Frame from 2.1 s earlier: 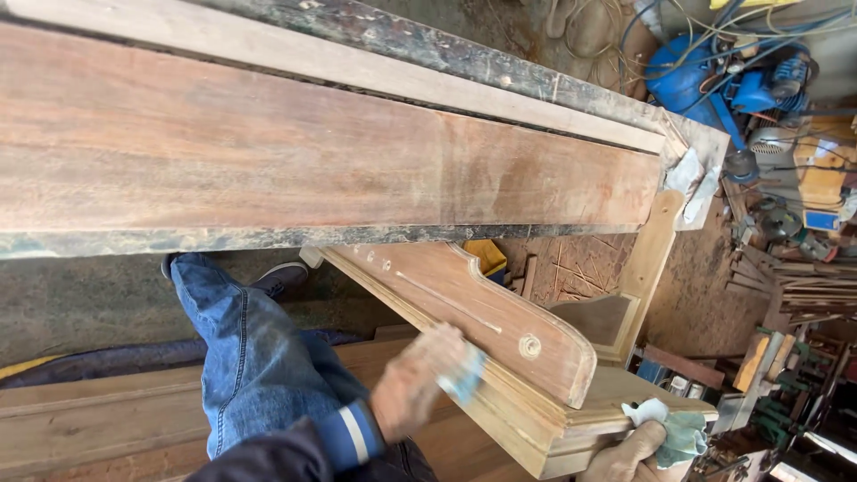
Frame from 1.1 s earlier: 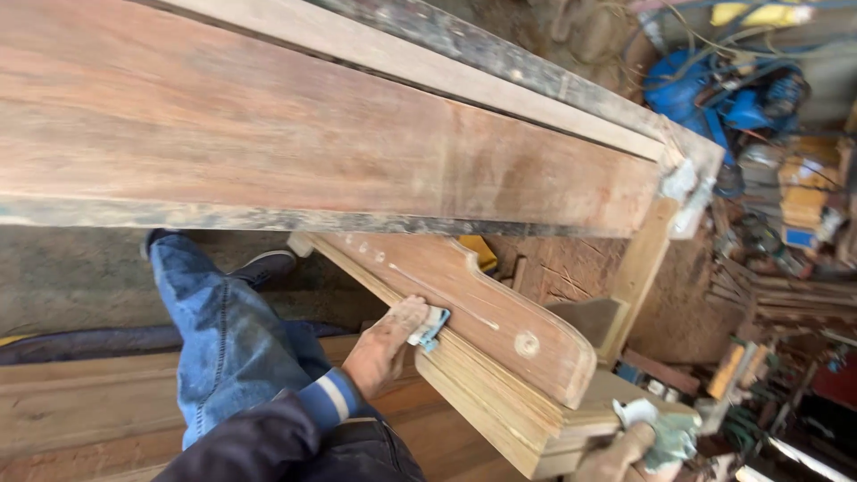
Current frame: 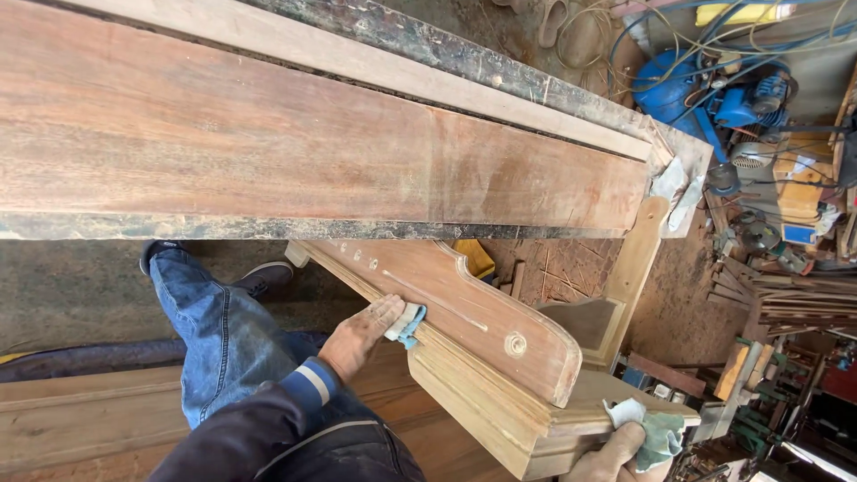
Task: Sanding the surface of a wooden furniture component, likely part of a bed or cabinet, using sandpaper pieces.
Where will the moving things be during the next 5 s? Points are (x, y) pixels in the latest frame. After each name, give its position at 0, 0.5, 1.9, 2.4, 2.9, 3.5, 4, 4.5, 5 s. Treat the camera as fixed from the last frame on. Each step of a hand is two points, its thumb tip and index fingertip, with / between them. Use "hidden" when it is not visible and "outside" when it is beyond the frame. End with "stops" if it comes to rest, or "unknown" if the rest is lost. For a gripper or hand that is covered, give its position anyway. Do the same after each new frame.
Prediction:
folded blue sandpaper: (406, 323) (421, 349) (497, 447) (463, 412) (435, 383) (487, 445) (486, 400) (621, 451) (585, 399)
crumpled pale green sandpaper: (649, 431) (642, 433) (600, 450) (599, 446) (601, 458) outside (651, 465) (548, 455) (506, 460)
left hand: (387, 340)/(412, 314) (404, 348)/(427, 327) (483, 425)/(523, 403) unknown
right hand: (638, 418)/(644, 401) (633, 430)/(643, 409) (603, 452)/(620, 444) (609, 450)/(623, 442) (606, 465)/(624, 449) (536, 469)/(599, 465) (664, 476)/(679, 470) (564, 463)/(581, 457) (514, 459)/(518, 459)

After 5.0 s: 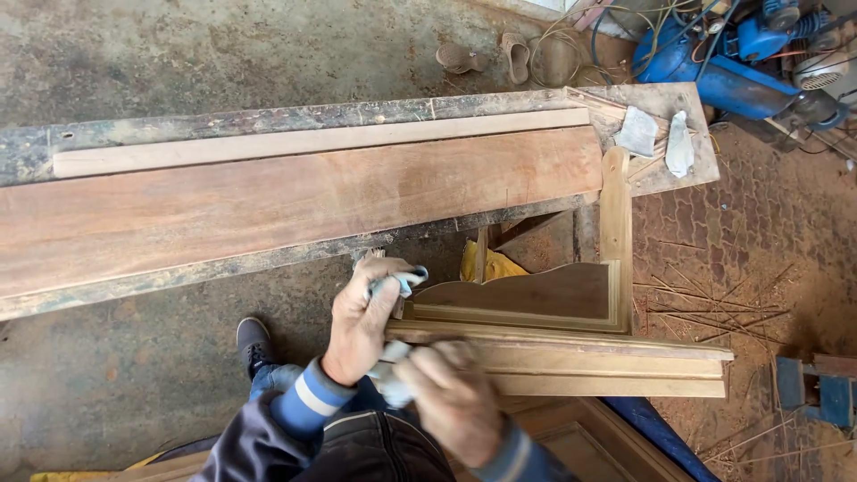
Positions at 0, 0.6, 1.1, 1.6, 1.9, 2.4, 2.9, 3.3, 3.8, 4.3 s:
folded blue sandpaper: (399, 281) (369, 285) (341, 277) (328, 276) (329, 276) (342, 277) (370, 278) (383, 279) (324, 304) (375, 354)
crumpled pale green sandpaper: (392, 374) (451, 372) (702, 365) (659, 376) (634, 372) (645, 367) (453, 374) (546, 369) (604, 355) (535, 354)
left hand: (392, 280)/(404, 272) (370, 286)/(372, 274) (345, 290)/(346, 278) (332, 292)/(331, 278) (335, 289)/(336, 279) (343, 288)/(344, 279) (374, 278)/(372, 271) (382, 280)/(379, 266) (323, 318)/(311, 291) (372, 368)/(370, 340)
right hand: (408, 376)/(401, 369) (487, 381)/(477, 363) (734, 389)/(734, 387) (666, 381)/(676, 372) (658, 391)/(652, 383) (656, 381)/(667, 377) (478, 379)/(476, 379) (561, 384)/(568, 369) (612, 361)/(618, 352) (549, 358)/(549, 346)

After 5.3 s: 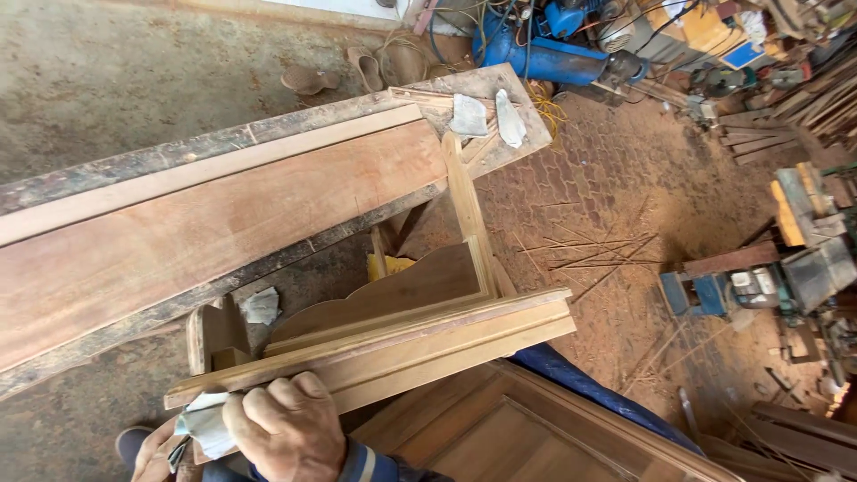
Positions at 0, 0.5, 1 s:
crumpled pale green sandpaper: (206, 422) (483, 330) (543, 303)
left hand: (166, 449)/(189, 427) (183, 455)/(185, 432) (169, 438)/(169, 418)
right hand: (265, 411)/(265, 406) (516, 336)/(513, 330) (529, 314)/(540, 317)

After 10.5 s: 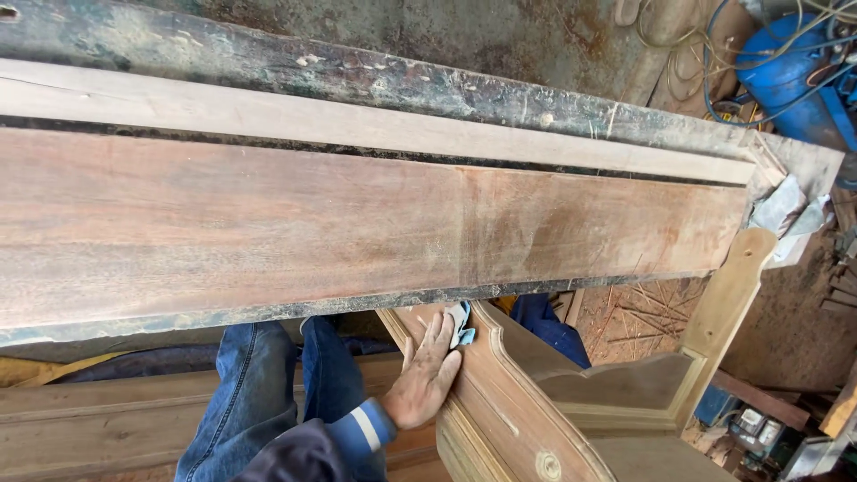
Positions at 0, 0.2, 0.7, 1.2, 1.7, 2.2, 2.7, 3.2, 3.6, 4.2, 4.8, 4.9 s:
folded blue sandpaper: (459, 324) (470, 343) (509, 414) outside outside outside outside (487, 434) (479, 432) (432, 370) (434, 384) (478, 449)
left hand: (458, 346)/(441, 309) (432, 312)/(430, 294) (488, 442)/(481, 375) outside/(578, 478) outside outside outside (460, 443)/(489, 436) (437, 423)/(474, 419) (410, 364)/(441, 356) (423, 386)/(445, 378) (455, 435)/(480, 431)

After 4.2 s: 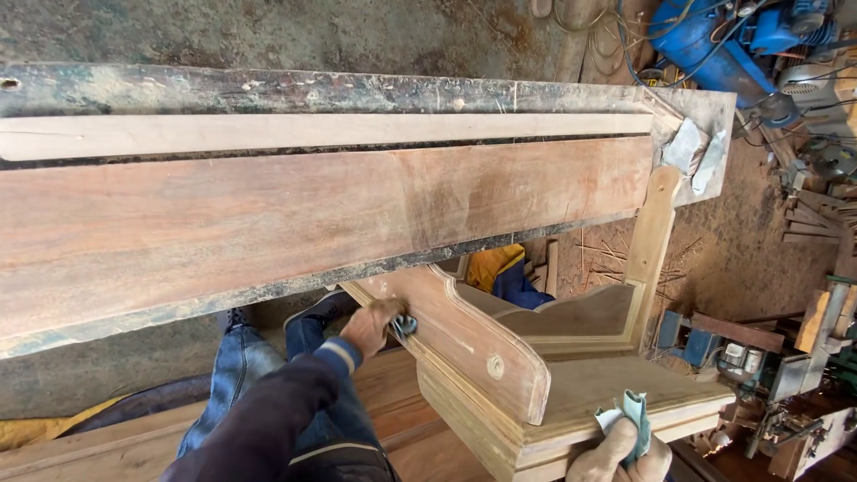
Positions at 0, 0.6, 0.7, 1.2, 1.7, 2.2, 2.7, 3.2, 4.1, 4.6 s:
folded blue sandpaper: (403, 325) (404, 333) (444, 370) (437, 358) (406, 306) (417, 327) (415, 323) (420, 343) (514, 433) (501, 418)
crumpled pale green sandpaper: (627, 420) (615, 415) (619, 420) (620, 416) (624, 423) (623, 423) (619, 420) (612, 417) (616, 434) (620, 442)
left hand: (384, 324)/(408, 311) (395, 337)/(412, 326) (423, 364)/(442, 355) (422, 364)/(440, 354) (392, 321)/(406, 308) (402, 333)/(423, 326) (403, 332)/(418, 318) (410, 339)/(428, 327) (489, 415)/(530, 390) (460, 385)/(531, 384)
right hand: (624, 423)/(618, 422) (622, 418)/(623, 419) (622, 417)/(623, 415) (624, 422)/(621, 418) (625, 426)/(622, 422) (623, 425)/(619, 422) (623, 421)/(619, 418) (617, 415)/(618, 415) (625, 437)/(631, 434) (627, 444)/(638, 444)

